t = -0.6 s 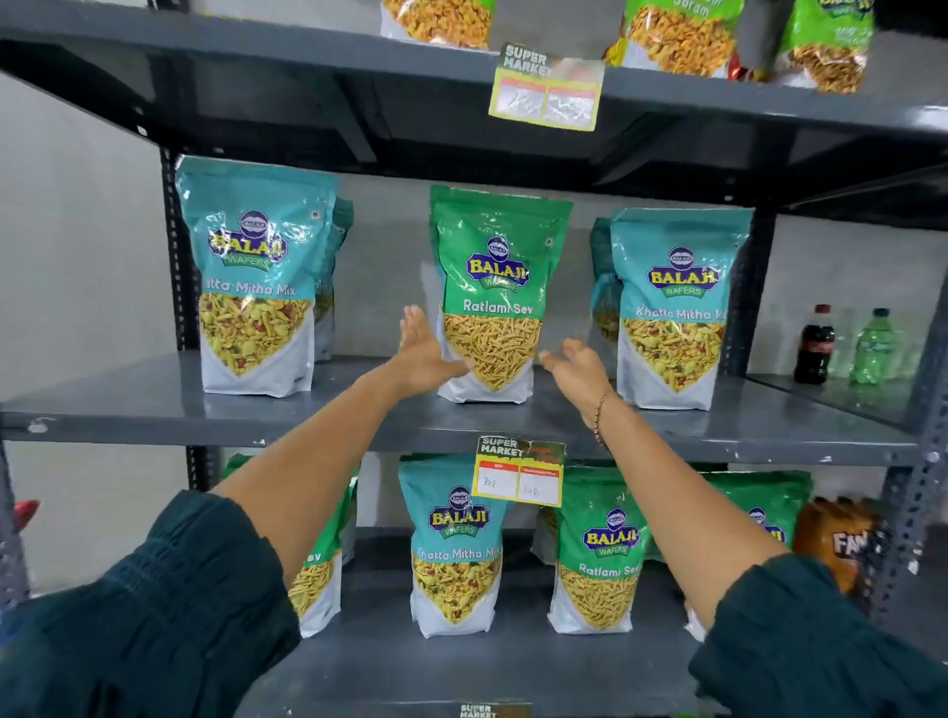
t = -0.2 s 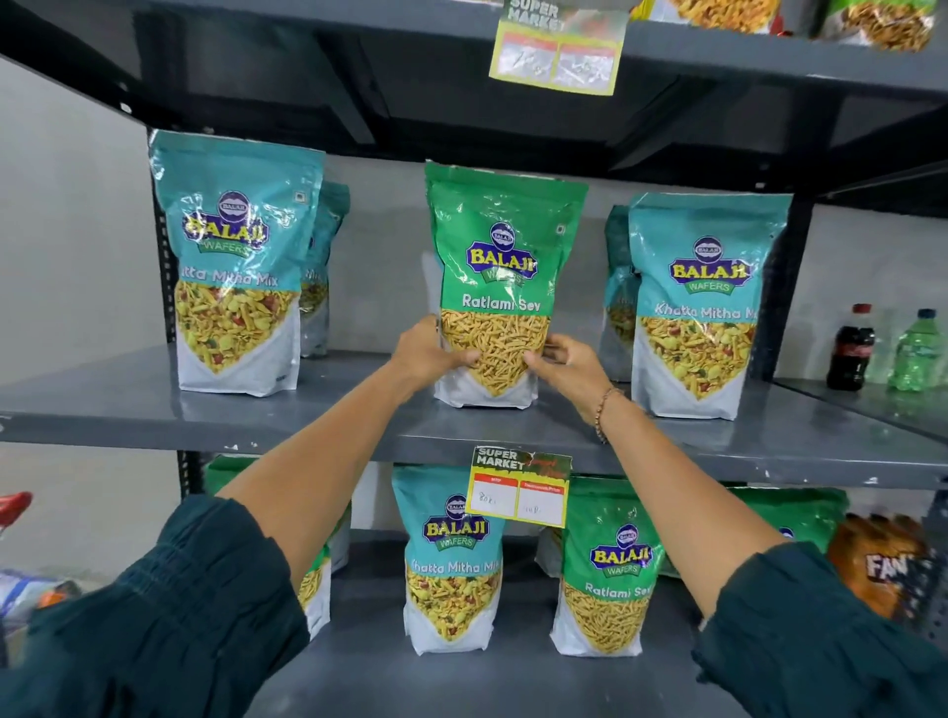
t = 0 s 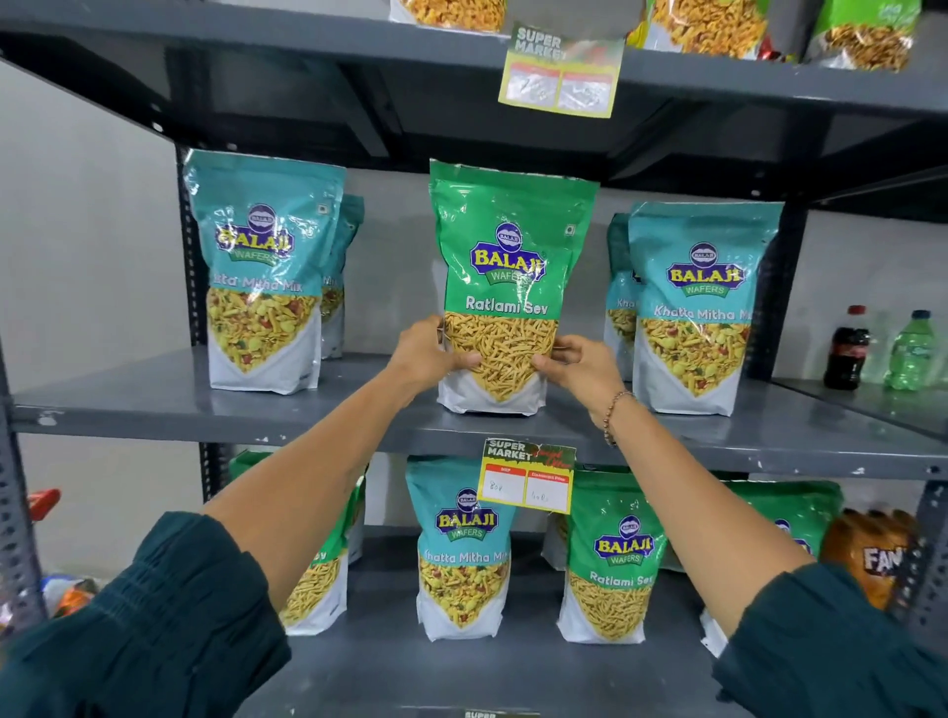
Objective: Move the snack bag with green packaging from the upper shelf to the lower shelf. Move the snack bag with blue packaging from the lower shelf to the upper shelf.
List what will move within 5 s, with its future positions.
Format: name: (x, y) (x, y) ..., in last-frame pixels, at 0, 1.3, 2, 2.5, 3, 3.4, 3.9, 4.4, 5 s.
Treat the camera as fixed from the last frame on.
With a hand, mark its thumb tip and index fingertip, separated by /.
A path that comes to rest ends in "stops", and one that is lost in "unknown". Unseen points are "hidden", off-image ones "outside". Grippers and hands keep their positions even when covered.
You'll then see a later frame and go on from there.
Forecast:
green Balaji Ratlami Sev snack bag: (505, 289) (340, 568) (332, 569) stops
blue Balaji Khatta Mitha Mix snack bag: (464, 548) (464, 548) (464, 548) (464, 548) (477, 552) (516, 626) (522, 473) (498, 259) (501, 291)
left hand: (484, 360)/(461, 332) (320, 661)/(294, 618) (310, 631)/(272, 602) (482, 598)/(406, 578) (453, 618)/(436, 591) (470, 710)/(448, 678) (453, 590)/(442, 535) (451, 362)/(430, 363) (469, 361)/(464, 350)
right hand: (530, 365)/(540, 348) (373, 647)/(392, 622) (359, 638)/(375, 614) (491, 607)/(516, 590) (499, 629)/(517, 610) outside/(563, 704) (552, 613)/(580, 573) (532, 369)/(557, 346) (523, 365)/(541, 350)

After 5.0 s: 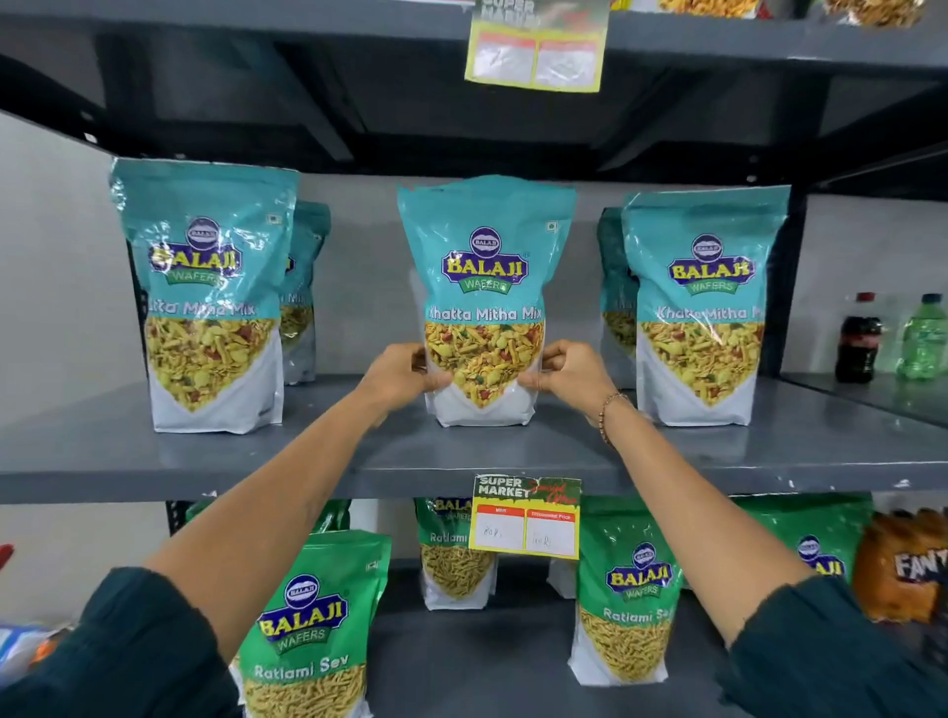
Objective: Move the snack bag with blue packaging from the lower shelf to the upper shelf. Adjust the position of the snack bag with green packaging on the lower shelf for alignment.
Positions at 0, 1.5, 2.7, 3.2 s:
green Balaji Ratlami Sev snack bag: (308, 644) (308, 644) (466, 576) (463, 578)
blue Balaji Khatta Mitha Mix snack bag: (484, 301) (478, 397) stops
left hand: (452, 382)/(447, 369) outside (439, 661)/(419, 639) (435, 658)/(415, 636)
right hand: (514, 383)/(533, 364) outside/(381, 710) (501, 661)/(504, 629) (493, 662)/(503, 630)

